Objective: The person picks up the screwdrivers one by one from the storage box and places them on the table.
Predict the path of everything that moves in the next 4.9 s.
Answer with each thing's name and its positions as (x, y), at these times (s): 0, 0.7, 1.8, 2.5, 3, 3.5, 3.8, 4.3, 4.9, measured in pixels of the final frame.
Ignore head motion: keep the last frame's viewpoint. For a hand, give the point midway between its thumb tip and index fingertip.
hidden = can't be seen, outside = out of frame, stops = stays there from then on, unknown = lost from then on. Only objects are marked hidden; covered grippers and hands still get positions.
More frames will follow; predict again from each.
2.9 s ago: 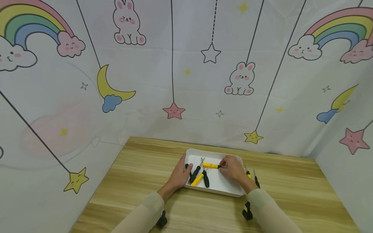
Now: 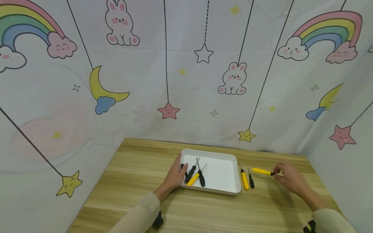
yellow-handled screwdriver: (265, 172) (267, 180) (263, 177) (261, 173) (257, 172) (254, 176) stops
right hand: (268, 175) (270, 182) (261, 177) (253, 170) (249, 169) (251, 164) (246, 159) (232, 163) (230, 167)

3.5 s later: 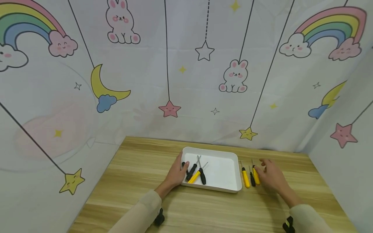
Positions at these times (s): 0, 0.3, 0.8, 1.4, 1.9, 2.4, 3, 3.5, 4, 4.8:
right hand: (252, 163) (247, 158) (233, 161) (231, 165) (231, 166) (230, 165) (229, 162) (228, 158) stops

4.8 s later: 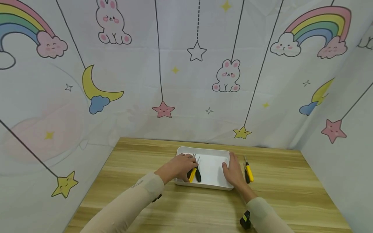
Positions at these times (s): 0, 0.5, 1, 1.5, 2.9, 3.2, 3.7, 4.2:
yellow-handled screwdriver: (193, 173) (194, 173) (194, 172) (194, 168) (186, 163) (183, 163) (180, 162) (177, 160)
left hand: (191, 172) (192, 172) (192, 171) (192, 167) (184, 163) (181, 162) (178, 161) (175, 159)

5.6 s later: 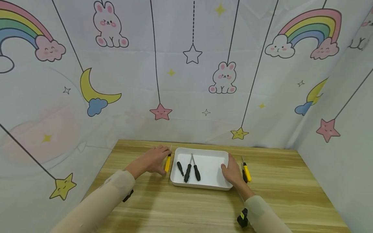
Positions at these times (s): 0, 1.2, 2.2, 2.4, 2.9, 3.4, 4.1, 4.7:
left hand: (167, 162) (167, 166) (167, 166) (167, 166) (167, 166) (167, 165) (171, 159) (176, 157)

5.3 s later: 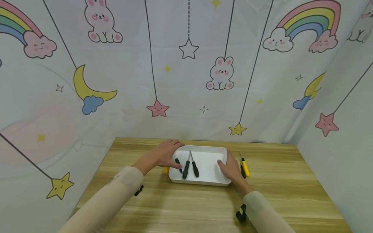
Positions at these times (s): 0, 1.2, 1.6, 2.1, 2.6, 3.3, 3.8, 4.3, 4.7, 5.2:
left hand: (181, 155) (190, 161) (192, 164) stops

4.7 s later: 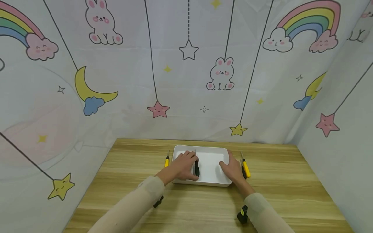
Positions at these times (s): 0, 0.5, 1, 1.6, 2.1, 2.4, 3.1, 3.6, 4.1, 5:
black-handled screwdriver: (196, 166) (194, 164) (191, 163) (188, 161) (185, 160) (184, 159) (182, 157) (178, 156) (175, 155) (166, 155)
left hand: (195, 168) (193, 167) (190, 166) (187, 163) (184, 162) (183, 162) (181, 159) (177, 158) (174, 158) (166, 157)

